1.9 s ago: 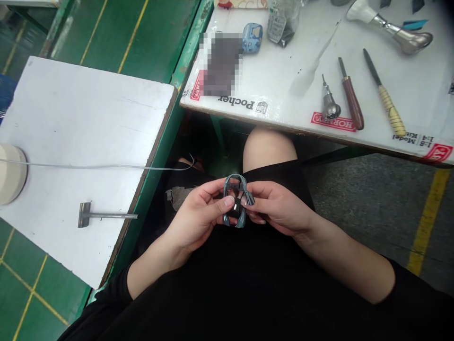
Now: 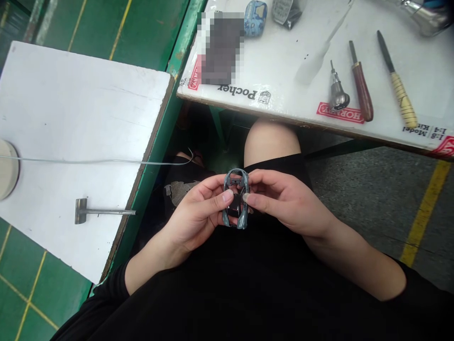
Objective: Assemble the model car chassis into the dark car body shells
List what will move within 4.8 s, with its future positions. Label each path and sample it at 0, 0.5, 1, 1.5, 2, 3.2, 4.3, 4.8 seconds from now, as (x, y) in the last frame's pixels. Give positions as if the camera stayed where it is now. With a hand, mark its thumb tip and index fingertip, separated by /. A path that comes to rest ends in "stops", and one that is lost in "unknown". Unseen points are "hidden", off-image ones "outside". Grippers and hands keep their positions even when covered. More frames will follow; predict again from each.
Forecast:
left hand: (237, 192)/(241, 180) (237, 194)/(238, 177) (244, 209)/(241, 181) (237, 198)/(240, 181) (247, 214)/(237, 196) (243, 214)/(228, 201) (246, 225)/(228, 200) (243, 223)/(224, 203)
right hand: (241, 200)/(239, 192) (242, 194)/(239, 193) (244, 194)/(248, 199) (239, 203)/(242, 187) (251, 198)/(251, 199) (251, 209)/(253, 206) (256, 213)/(248, 212) (251, 211)/(245, 214)

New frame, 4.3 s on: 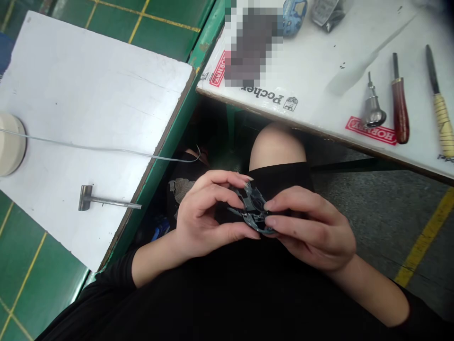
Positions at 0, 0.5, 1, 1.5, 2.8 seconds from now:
left hand: (262, 240)/(245, 211) (258, 237)/(239, 213) (239, 188)/(239, 187) (248, 194)/(244, 191) (255, 219)/(248, 201)
right hand: (272, 228)/(266, 227) (267, 225)/(262, 228) (258, 171)/(263, 184) (265, 178)/(267, 190) (279, 213)/(280, 216)

